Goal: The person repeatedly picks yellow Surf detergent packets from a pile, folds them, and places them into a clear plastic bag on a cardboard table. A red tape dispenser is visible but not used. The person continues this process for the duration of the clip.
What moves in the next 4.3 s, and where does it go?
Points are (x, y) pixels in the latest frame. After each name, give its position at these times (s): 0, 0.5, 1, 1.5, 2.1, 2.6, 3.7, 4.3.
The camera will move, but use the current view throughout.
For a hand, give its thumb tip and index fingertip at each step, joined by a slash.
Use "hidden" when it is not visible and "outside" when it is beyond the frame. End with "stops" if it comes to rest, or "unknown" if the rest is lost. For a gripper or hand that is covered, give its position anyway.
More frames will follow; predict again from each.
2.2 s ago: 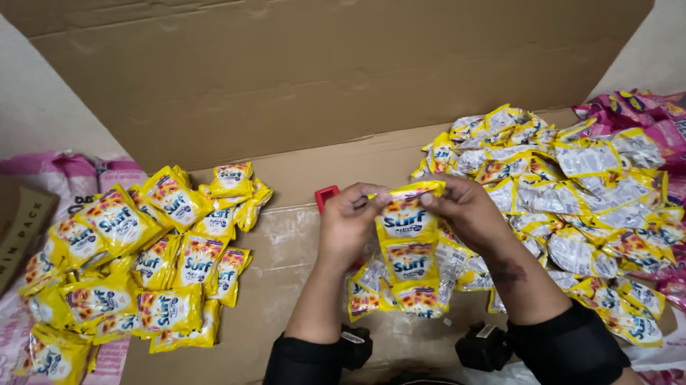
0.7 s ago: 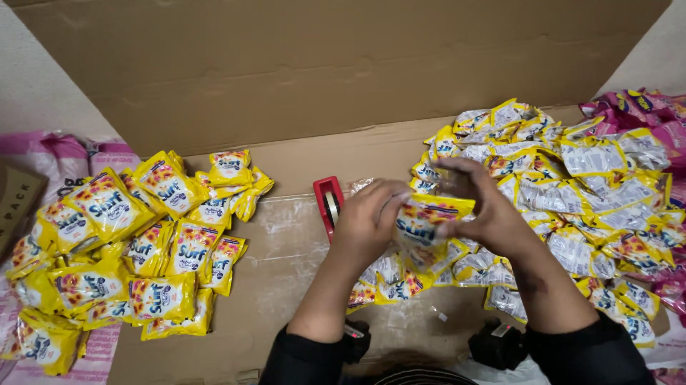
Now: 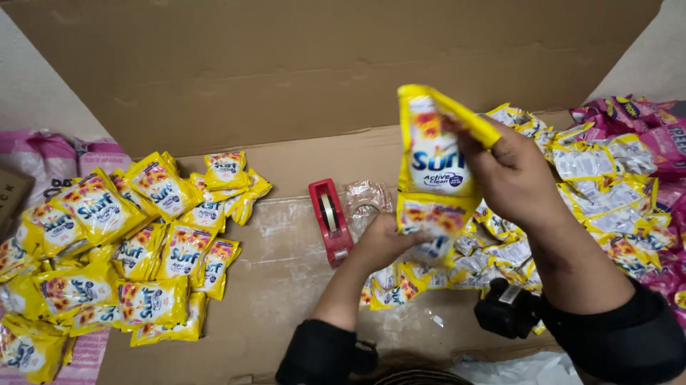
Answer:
strip of yellow Surf detergent packets: (437, 171) (420, 209) (397, 227) (418, 225) (471, 167) (430, 179) (469, 87) (430, 151)
left hand: (428, 242)/(431, 229) (408, 219)/(408, 206) (383, 203)/(380, 193) (389, 206)/(378, 187) (415, 255)/(413, 246) (385, 197)/(389, 177) (406, 180)/(414, 162) (392, 184)/(388, 158)
right hand: (461, 145)/(452, 146) (432, 179)/(425, 178) (405, 252)/(405, 196) (434, 210)/(423, 200) (518, 119)/(498, 100) (453, 153)/(438, 148) (554, 18)/(536, 7) (457, 113)/(453, 99)

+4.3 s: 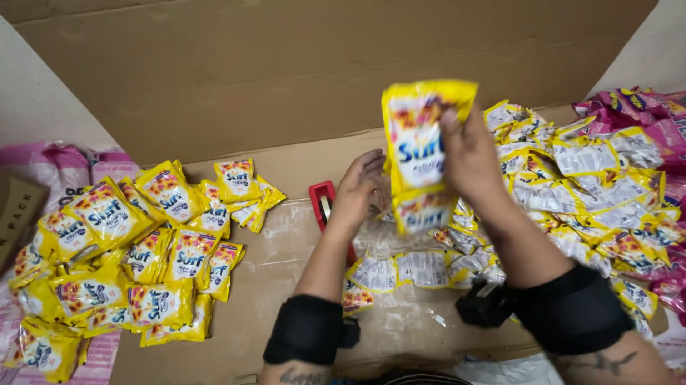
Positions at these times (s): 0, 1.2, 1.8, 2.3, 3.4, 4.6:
strip of yellow Surf detergent packets: (421, 150) (407, 216) (411, 220) (418, 213) (424, 246) (353, 225)
left hand: (388, 184)/(385, 158) (392, 234)/(397, 225) (411, 236)/(406, 213) (418, 247)/(401, 212) (401, 248)/(420, 215) (297, 203)/(299, 191)
right hand: (446, 113)/(443, 98) (415, 206)/(413, 185) (417, 203)/(413, 195) (440, 188)/(423, 185) (423, 203)/(407, 213) (408, 263)/(394, 215)

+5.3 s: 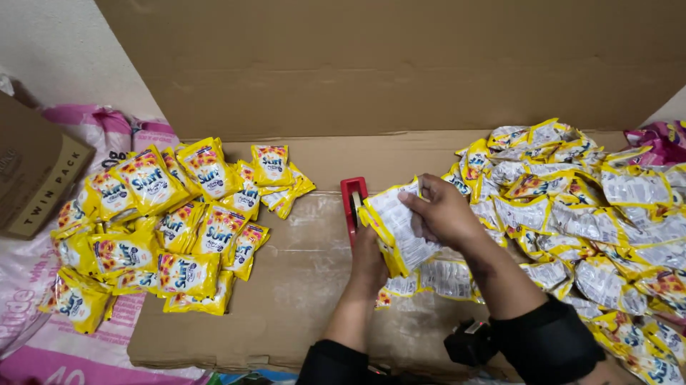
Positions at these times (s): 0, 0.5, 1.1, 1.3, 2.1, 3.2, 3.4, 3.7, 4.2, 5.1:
strip of yellow Surf detergent packets: (399, 227) (411, 212) (420, 220) (414, 232) (419, 254) (379, 280) (385, 281) (383, 273) (380, 271) (376, 282)
left hand: (383, 219)/(394, 201) (407, 200)/(402, 187) (395, 204)/(417, 213) (410, 214)/(401, 214) (411, 239)/(417, 237) (360, 239)/(360, 238) (362, 241)/(358, 240) (369, 255)/(369, 252) (375, 272)/(360, 271) (362, 291)/(361, 276)
right hand: (402, 199)/(408, 201) (449, 180)/(418, 186) (477, 199)/(424, 195) (459, 208)/(420, 213) (442, 206)/(430, 223) (387, 265)/(377, 269) (393, 266)/(383, 270) (387, 262)/(377, 263) (384, 260)/(373, 262) (397, 276)/(389, 272)

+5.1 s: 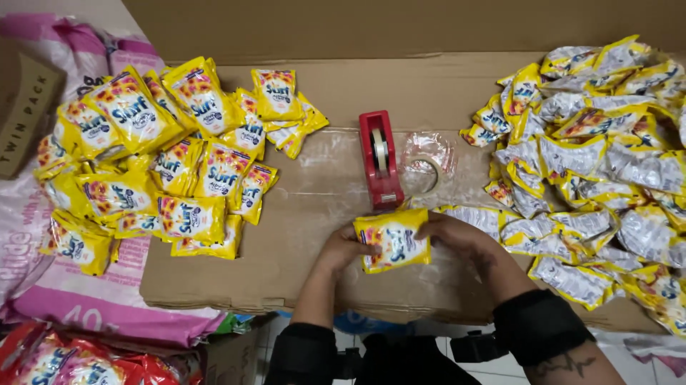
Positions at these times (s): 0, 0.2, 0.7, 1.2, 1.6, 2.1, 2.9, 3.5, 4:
strip of yellow Surf detergent packets: (393, 241) (396, 240) (396, 232) (402, 230) (404, 237) stops
left hand: (377, 251)/(376, 234) (380, 255)/(378, 239) (372, 239)/(363, 247) (386, 247)/(379, 239) (396, 244)/(396, 221) (389, 249)/(390, 223) (349, 236)/(355, 226) (384, 229)/(393, 228) (394, 253)/(379, 215)
right hand: (418, 237)/(407, 229) (419, 248)/(406, 221) (425, 235)/(416, 227) (410, 221)/(399, 226) (417, 249)/(407, 221) (419, 258)/(408, 219) (418, 252)/(416, 231) (419, 251)/(418, 232) (422, 218)/(410, 223)

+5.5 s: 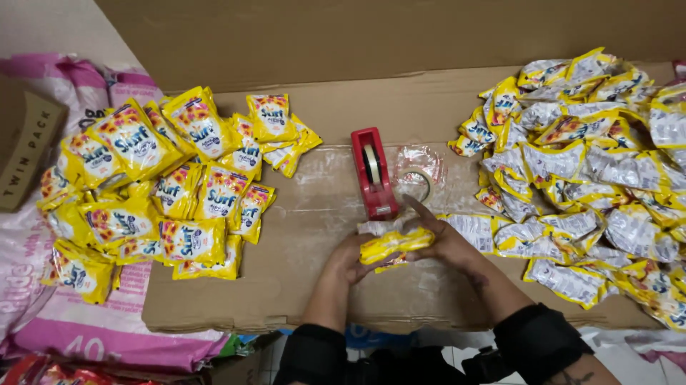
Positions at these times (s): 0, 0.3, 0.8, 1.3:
left hand: (379, 235)/(388, 230) (383, 256)/(386, 224) (379, 227)/(384, 224) (387, 221)/(386, 218)
right hand: (412, 256)/(406, 226) (418, 216)/(410, 214) (410, 261)/(399, 231) (412, 262)/(401, 233)

